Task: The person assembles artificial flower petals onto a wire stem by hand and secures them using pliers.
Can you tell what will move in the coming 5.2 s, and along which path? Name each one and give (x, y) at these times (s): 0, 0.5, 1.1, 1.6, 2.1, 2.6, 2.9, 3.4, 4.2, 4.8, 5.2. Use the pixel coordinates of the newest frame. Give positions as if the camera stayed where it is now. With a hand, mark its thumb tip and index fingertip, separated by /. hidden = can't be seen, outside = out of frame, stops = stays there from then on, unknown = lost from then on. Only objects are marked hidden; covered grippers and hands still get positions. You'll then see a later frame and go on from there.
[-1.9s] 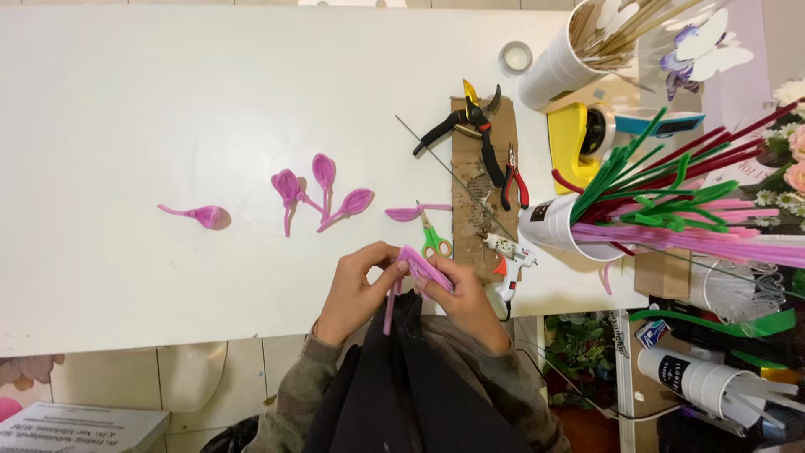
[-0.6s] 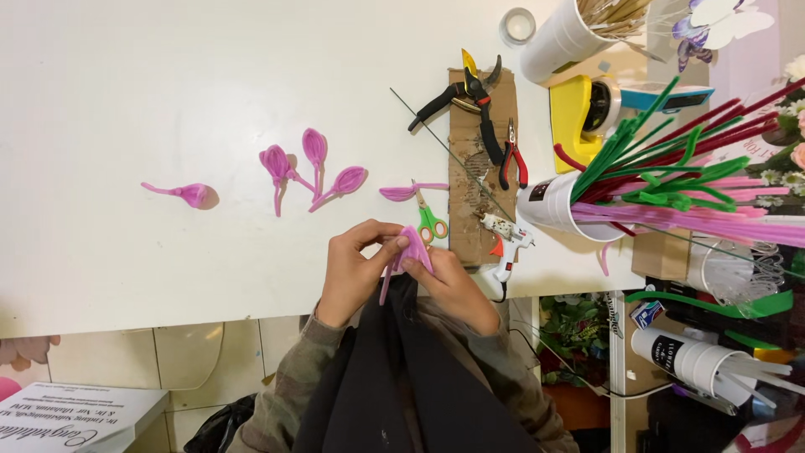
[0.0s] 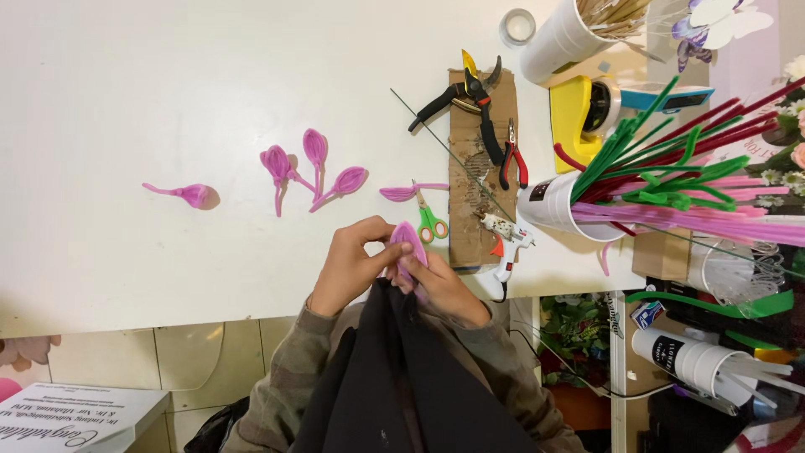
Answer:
pink pipe-cleaner petal: (406, 248) (404, 245) (400, 237) (396, 234) (399, 235) (395, 232) (393, 233) (390, 226) (384, 216) (390, 218) (401, 216)
left hand: (409, 247)/(409, 238) (417, 255)/(412, 255) (424, 245)/(413, 246) (412, 236)/(395, 242) (417, 238)/(403, 243) (418, 244)/(410, 245) (417, 242)/(409, 241) (419, 228)/(411, 237) (408, 219)/(393, 233) (415, 215)/(404, 228) (430, 231)/(422, 232)
right hand: (396, 246)/(402, 281) (398, 264)/(420, 290) (416, 254)/(397, 279) (415, 245)/(411, 243) (404, 245)/(393, 260) (409, 252)/(397, 267) (410, 249)/(397, 258) (395, 249)/(403, 241) (434, 247)/(439, 214) (414, 232)/(418, 222) (416, 235)/(420, 239)

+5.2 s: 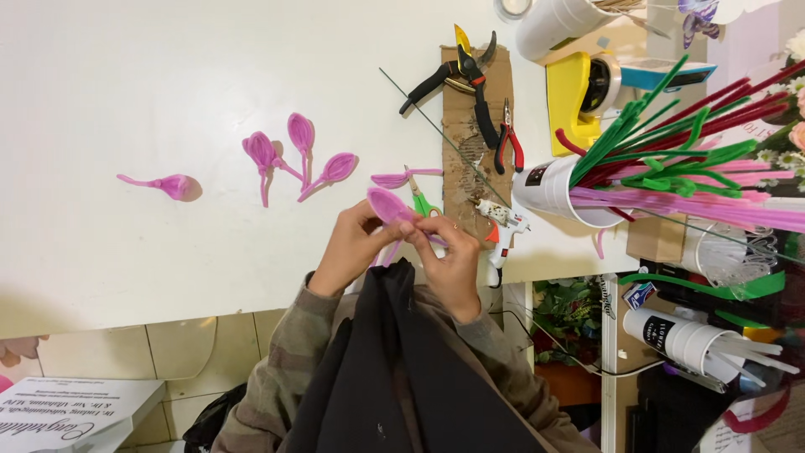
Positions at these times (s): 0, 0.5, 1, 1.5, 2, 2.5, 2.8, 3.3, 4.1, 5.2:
pink pipe-cleaner petal: (392, 209) (394, 206) (391, 197) (388, 207) (384, 209) (388, 210) (389, 212) (395, 210) (405, 211) (410, 211)
left hand: (423, 225)/(415, 225) (414, 224)/(409, 223) (416, 213)/(414, 215) (422, 219)/(419, 219) (417, 215)/(414, 216) (422, 214)/(418, 213) (425, 214)/(418, 216) (425, 213)/(419, 215) (429, 225)/(420, 214) (436, 224)/(434, 217)
right hand: (408, 228)/(413, 232) (410, 229)/(411, 232) (408, 229)/(410, 230) (413, 226)/(414, 233) (408, 225)/(411, 229) (415, 214)/(424, 212) (419, 208)/(440, 202) (418, 220)/(424, 212) (424, 223)/(423, 222) (418, 237)/(435, 231)

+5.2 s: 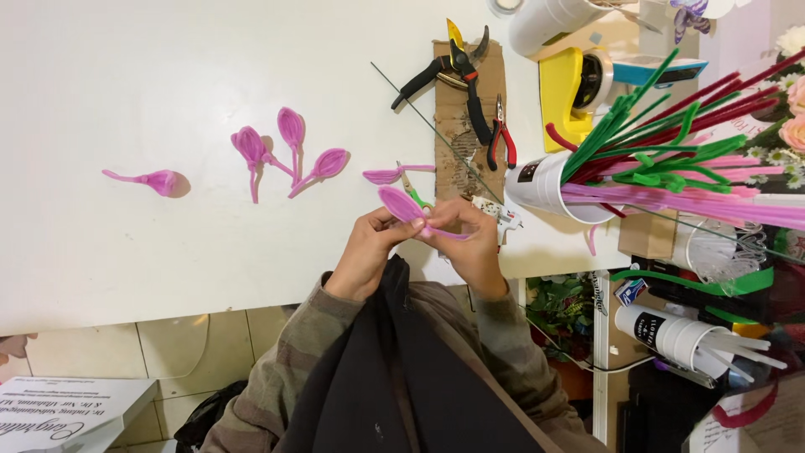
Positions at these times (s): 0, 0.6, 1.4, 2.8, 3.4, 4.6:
pink pipe-cleaner petal: (404, 206) (406, 209) (405, 209) (408, 201) (410, 217) (418, 223)
left hand: (430, 220)/(428, 212) (437, 225)/(433, 213) (431, 219)/(421, 211) (433, 215)/(430, 206) (435, 232)/(434, 221) (440, 242)/(433, 238)
right hand: (411, 233)/(428, 227) (429, 228)/(435, 231) (425, 223)/(428, 218) (416, 218)/(427, 226) (421, 239)/(433, 240) (434, 235)/(425, 250)

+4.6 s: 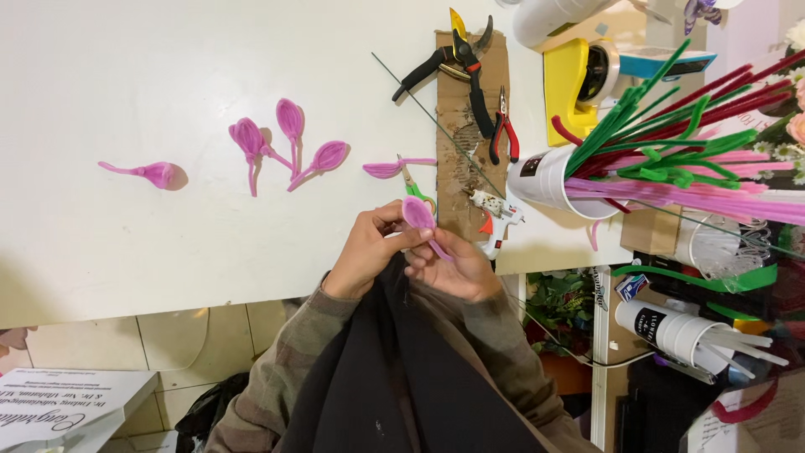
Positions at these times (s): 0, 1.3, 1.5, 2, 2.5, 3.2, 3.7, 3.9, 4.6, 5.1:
pink pipe-cleaner petal: (419, 216) (418, 203) (418, 199) (408, 201) (413, 215) (422, 225) (417, 229) (420, 227) (404, 248) (400, 249)
left hand: (441, 236)/(433, 231) (431, 227)/(429, 221) (427, 224)/(422, 223) (414, 217)/(412, 230) (428, 235)/(421, 231) (418, 254)/(412, 250) (416, 254)/(409, 255) (414, 255)/(408, 254) (398, 248)/(396, 236) (392, 251)/(393, 235)
right hand: (435, 229)/(425, 243) (428, 228)/(420, 240) (426, 234)/(419, 239) (413, 233)/(409, 243) (414, 239)/(415, 255) (410, 235)/(415, 215) (408, 228)/(412, 203) (412, 228)/(411, 207) (398, 248)/(392, 223) (403, 247)/(403, 237)

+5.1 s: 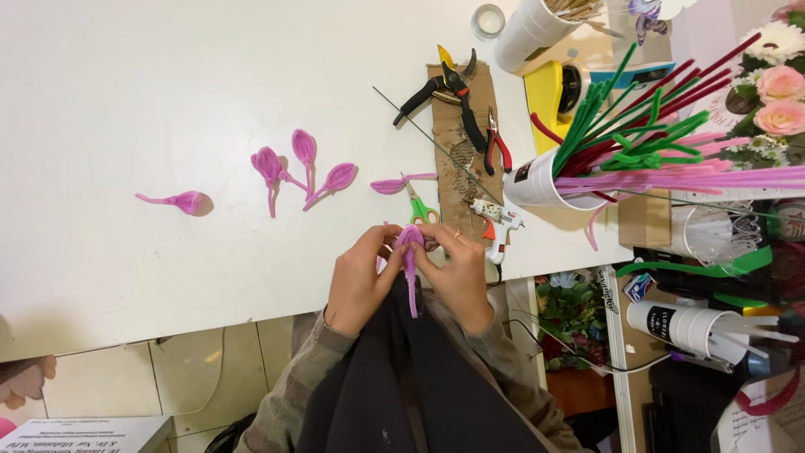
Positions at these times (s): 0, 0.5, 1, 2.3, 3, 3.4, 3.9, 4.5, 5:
pink pipe-cleaner petal: (410, 245) (406, 242) (408, 238) (416, 234) (434, 235) (431, 230) (433, 236) stops
left hand: (403, 248)/(403, 233) (401, 242)/(399, 231) (405, 238)/(403, 234) (411, 226)/(413, 225) (429, 258)/(432, 257) (432, 264)/(426, 258) (439, 265)/(427, 261) (435, 259)/(422, 257) (433, 262)/(425, 256)
right hand: (412, 243)/(412, 233) (412, 241)/(408, 230) (412, 234)/(410, 227) (413, 220)/(411, 212) (440, 215)/(430, 211) (436, 208)/(417, 196) (430, 210)/(414, 202) (436, 215)/(415, 200) (466, 207)/(447, 201)

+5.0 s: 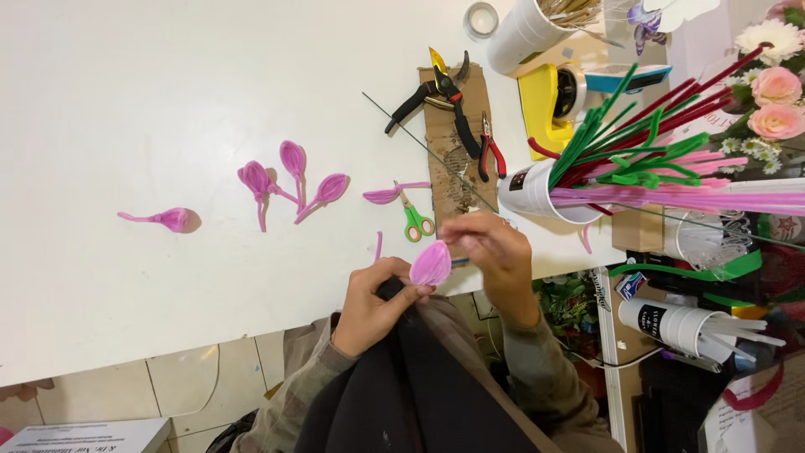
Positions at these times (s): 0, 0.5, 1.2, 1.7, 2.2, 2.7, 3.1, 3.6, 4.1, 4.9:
pink pipe-cleaner petal: (431, 264) (426, 263) (415, 270) (420, 270) (413, 267) (410, 256) (409, 254) (411, 264) (409, 257) (397, 260)
left hand: (430, 287)/(422, 280) (432, 286)/(420, 266) (414, 271)/(420, 267) (419, 270)/(426, 258) (419, 267)/(418, 259) (415, 252)/(416, 247) (415, 253)/(415, 245) (422, 262)/(421, 253) (416, 250)/(412, 248) (393, 240)/(397, 248)
right hand: (463, 235)/(443, 227) (429, 274)/(435, 270) (417, 281)/(425, 281) (418, 284)/(430, 281) (413, 278)/(422, 275) (412, 264)/(414, 260) (409, 269)/(421, 253) (422, 260)/(426, 245) (406, 276)/(411, 264) (391, 277)/(397, 270)

